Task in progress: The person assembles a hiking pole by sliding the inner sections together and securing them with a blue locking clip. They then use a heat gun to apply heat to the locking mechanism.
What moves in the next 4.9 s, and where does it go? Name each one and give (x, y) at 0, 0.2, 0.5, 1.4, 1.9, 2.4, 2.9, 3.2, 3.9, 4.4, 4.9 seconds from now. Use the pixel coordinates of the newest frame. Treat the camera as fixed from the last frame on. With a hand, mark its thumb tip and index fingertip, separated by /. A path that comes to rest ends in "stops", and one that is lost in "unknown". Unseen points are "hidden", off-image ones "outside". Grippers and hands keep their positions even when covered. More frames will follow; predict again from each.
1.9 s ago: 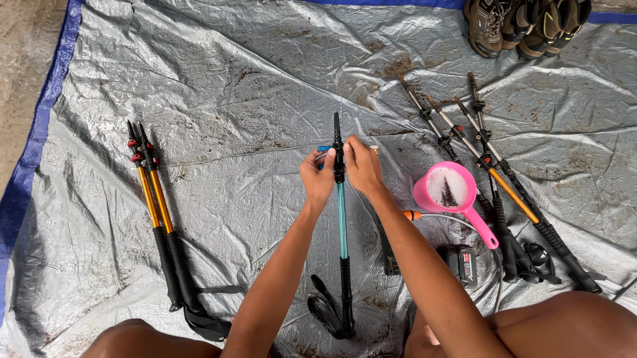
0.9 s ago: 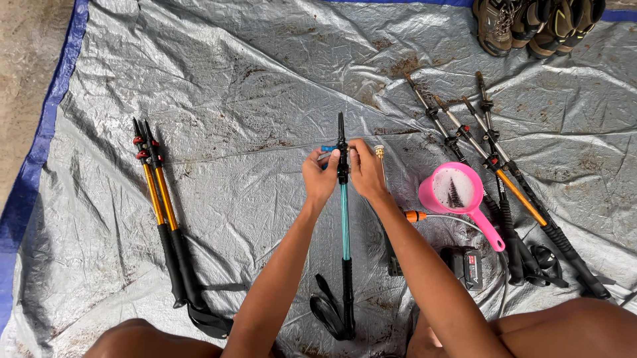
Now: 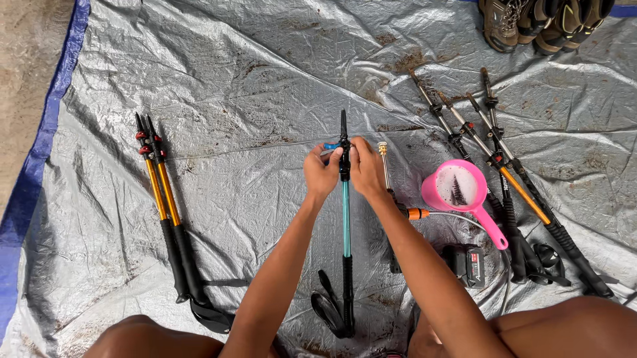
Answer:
teal hiking pole with blue clips: (346, 220) (345, 224) (345, 227) (341, 221) (341, 225) (343, 228) (343, 221) (340, 213) (340, 207) stops
left hand: (344, 149)/(338, 146) (342, 153)/(339, 148) (346, 156)/(342, 152) (342, 151)/(338, 147) (344, 159)/(339, 146) (348, 164)/(344, 150) (351, 160)/(338, 135) (344, 157)/(330, 143) (332, 155)/(333, 147) (344, 154)/(333, 157) (319, 145)/(327, 163)
right hand: (355, 148)/(350, 148) (350, 149)/(351, 157) (354, 152)/(353, 160) (352, 146)/(351, 154) (351, 143)/(354, 159) (355, 141)/(352, 153) (355, 139)/(351, 148) (338, 156)/(341, 150) (340, 152)/(343, 146) (341, 150)/(343, 146) (336, 155)/(338, 155)

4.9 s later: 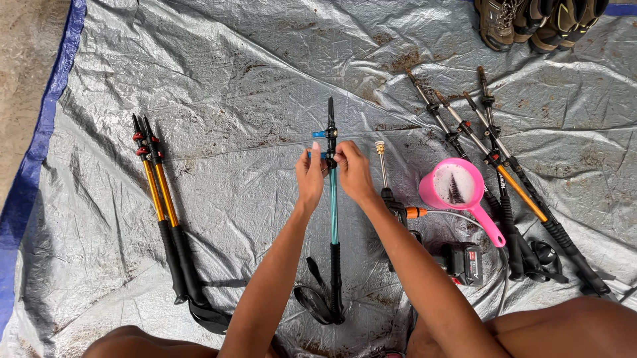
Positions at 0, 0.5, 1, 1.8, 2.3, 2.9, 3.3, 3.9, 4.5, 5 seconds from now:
left hand: (315, 144)/(323, 162) (334, 150)/(328, 150) (331, 151)/(323, 152) (331, 152)/(325, 151) (335, 151)/(328, 145) (333, 154)/(328, 146) (339, 158)/(335, 150) (335, 154)/(330, 146) (339, 158)/(333, 150) (340, 156)/(319, 131)
right hand: (332, 153)/(334, 154) (342, 144)/(338, 151) (340, 151)/(339, 146) (341, 150)/(336, 148) (345, 146)/(344, 156) (344, 150)/(341, 154) (351, 152)/(346, 160) (343, 151)/(340, 150) (346, 153)/(342, 151) (345, 143)/(339, 153)

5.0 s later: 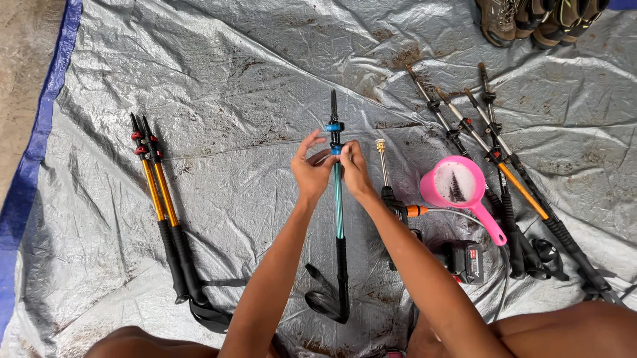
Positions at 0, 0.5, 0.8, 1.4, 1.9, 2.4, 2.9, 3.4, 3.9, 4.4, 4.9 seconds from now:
left hand: (340, 156)/(320, 130) (353, 168)/(338, 134) (346, 164)/(334, 134) (328, 149)/(326, 144) (322, 142)/(327, 135) (318, 144)/(313, 133) (339, 160)/(308, 134) (338, 163)/(313, 137) (335, 161)/(314, 135) (336, 162)/(313, 136) (340, 163)/(319, 134)
right hand: (346, 143)/(339, 153) (340, 146)/(330, 143) (336, 146)/(327, 153) (333, 149)/(338, 144) (339, 147)/(336, 142) (340, 144)/(337, 141) (337, 148)/(335, 142) (340, 147)/(336, 144) (336, 149)/(337, 141) (339, 146)/(335, 143) (346, 144)/(339, 148)

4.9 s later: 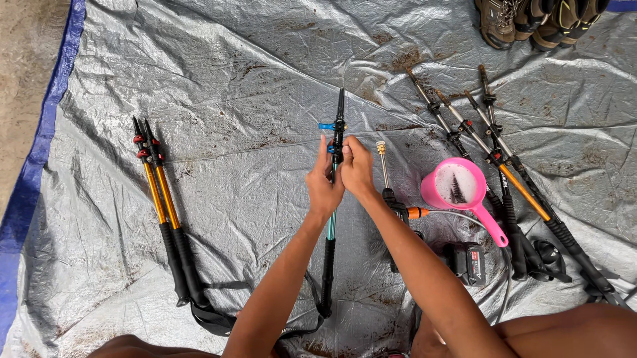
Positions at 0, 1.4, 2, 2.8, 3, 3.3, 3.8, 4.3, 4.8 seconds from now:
left hand: (341, 164)/(320, 135) (341, 154)/(329, 141) (339, 157)/(329, 145) (344, 159)/(333, 149) (338, 156)/(333, 149) (325, 151)/(314, 150) (322, 152)/(315, 144) (325, 152)/(316, 145) (331, 154)/(323, 149)
right hand: (347, 145)/(340, 149) (346, 141)/(344, 133) (342, 143)/(339, 143) (350, 141)/(343, 147) (344, 144)/(343, 140) (343, 145)/(339, 142) (344, 147)/(339, 140) (346, 144)/(341, 144) (347, 148)/(342, 146)

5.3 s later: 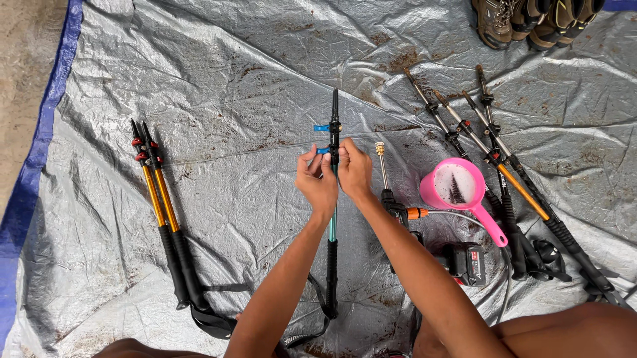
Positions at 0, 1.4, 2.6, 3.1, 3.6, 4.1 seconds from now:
left hand: (326, 157)/(319, 154) (337, 161)/(307, 144) (351, 168)/(341, 141) (347, 163)/(334, 143) (342, 161)/(329, 143) (346, 167)/(331, 141)
right hand: (343, 150)/(339, 155) (343, 143)/(334, 139) (343, 142)/(336, 140) (346, 133)/(336, 131) (344, 142)/(342, 150) (352, 138)/(347, 148)

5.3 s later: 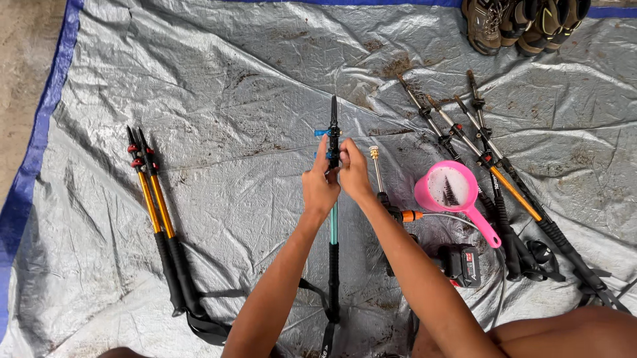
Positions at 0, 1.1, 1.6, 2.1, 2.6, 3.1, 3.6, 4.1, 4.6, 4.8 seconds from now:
left hand: (336, 172)/(326, 138) (355, 173)/(352, 163) (359, 183)/(347, 168) (356, 184)/(342, 166) (354, 171)/(344, 158) (335, 165)/(337, 146) (333, 158)/(334, 140) (342, 162)/(342, 144) stops
right hand: (342, 151)/(337, 153) (331, 151)/(328, 139) (337, 147)/(333, 136) (338, 147)/(332, 139) (326, 155)/(336, 139) (350, 130)/(341, 120) (343, 132)/(335, 126) (351, 132)/(345, 133) (347, 137)/(345, 133) (354, 130)/(349, 130)

